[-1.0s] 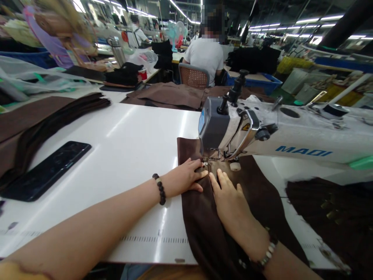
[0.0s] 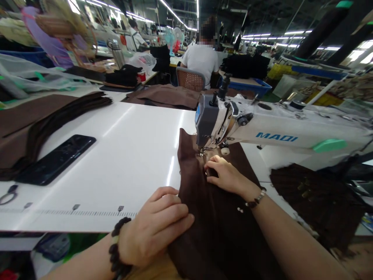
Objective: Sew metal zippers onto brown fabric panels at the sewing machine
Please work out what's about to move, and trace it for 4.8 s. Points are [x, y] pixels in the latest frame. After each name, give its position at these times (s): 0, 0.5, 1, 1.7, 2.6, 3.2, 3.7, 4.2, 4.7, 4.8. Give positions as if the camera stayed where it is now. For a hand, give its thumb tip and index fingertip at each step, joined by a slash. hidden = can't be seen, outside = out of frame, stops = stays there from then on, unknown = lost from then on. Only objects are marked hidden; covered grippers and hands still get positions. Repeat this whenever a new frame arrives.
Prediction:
brown fabric panel with metal zipper: [219, 214] [214, 213] [222, 213] [238, 208] [231, 207] [214, 223] [213, 220] [213, 214] [212, 208] [213, 207]
left hand: [180, 227]/[197, 222] [172, 238]/[190, 224] [202, 233]/[211, 236] [209, 231]/[207, 229] [211, 234]/[202, 238] [199, 249]/[204, 215] [204, 239]/[204, 207] [208, 238]/[205, 206] [208, 235]/[206, 204] [207, 232]/[206, 203]
right hand: [207, 178]/[204, 171] [205, 179]/[201, 172] outside/[211, 224] [233, 257]/[228, 228] [234, 255]/[221, 233] outside/[201, 241] [217, 209]/[211, 189] [211, 187]/[207, 175] [210, 185]/[207, 173] [210, 184]/[206, 171]

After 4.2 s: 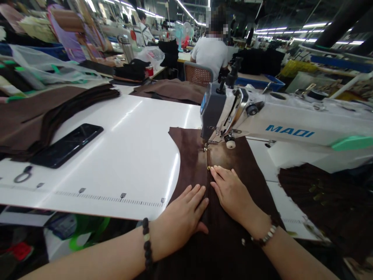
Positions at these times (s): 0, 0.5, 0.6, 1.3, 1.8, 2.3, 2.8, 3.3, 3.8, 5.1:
brown fabric panel with metal zipper: [214, 208] [214, 202] [214, 202] [211, 189] [211, 184] [212, 185] [211, 175] [211, 162] [211, 158] [212, 154]
left hand: [208, 232]/[207, 200] [208, 229]/[208, 198] [207, 226]/[208, 197] [205, 196]/[206, 177] [204, 186]/[207, 169] [203, 202]/[207, 184] [203, 188]/[207, 175] [203, 173]/[206, 164] [203, 168]/[207, 160] [202, 160]/[205, 154]
right hand: [214, 182]/[210, 169] [213, 180]/[210, 168] [212, 178]/[210, 166] [209, 161]/[209, 151] [210, 157]/[209, 149] [214, 175]/[209, 161] [214, 165]/[210, 152] [212, 156]/[209, 153] [212, 154]/[210, 159] [216, 155]/[211, 158]

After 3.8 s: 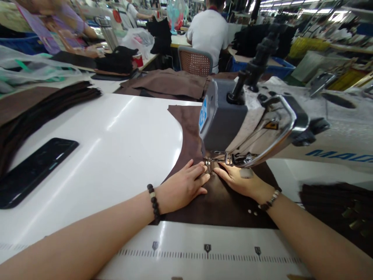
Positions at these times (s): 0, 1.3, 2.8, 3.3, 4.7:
brown fabric panel with metal zipper: [216, 175] [217, 167] [234, 180] [267, 196] [267, 199]
left hand: [207, 191]/[212, 178] [205, 179]/[209, 170] [210, 197]/[207, 181] [215, 196]/[212, 173] [214, 204]/[215, 174]
right hand: [217, 170]/[215, 173] [222, 167]/[215, 170] [244, 173]/[243, 159] [230, 193]/[233, 173] [215, 184]/[212, 167]

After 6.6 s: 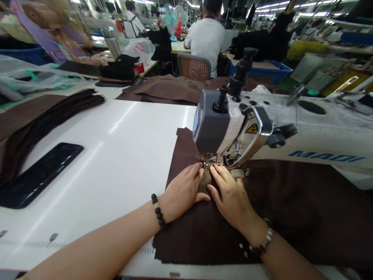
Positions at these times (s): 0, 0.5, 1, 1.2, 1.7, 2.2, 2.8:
left hand: [210, 203]/[206, 171] [210, 203]/[207, 173] [210, 203]/[209, 173] [210, 201]/[209, 174] [210, 197]/[209, 171] [210, 194]/[209, 169] [209, 194]/[208, 169]

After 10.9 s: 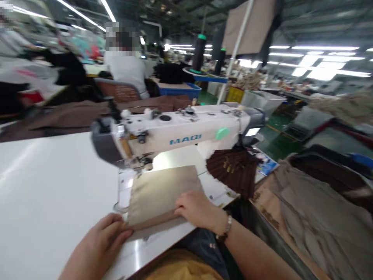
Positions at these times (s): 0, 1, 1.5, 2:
beige folded fabric piece: [163, 198] [173, 213] [165, 213] [167, 205]
left hand: [127, 228]/[125, 235] [127, 211]/[137, 197] [134, 203]/[135, 191] [140, 193]/[139, 187]
right hand: [175, 212]/[180, 214] [157, 223]/[144, 213] [147, 214]/[135, 203] [151, 200]/[139, 191]

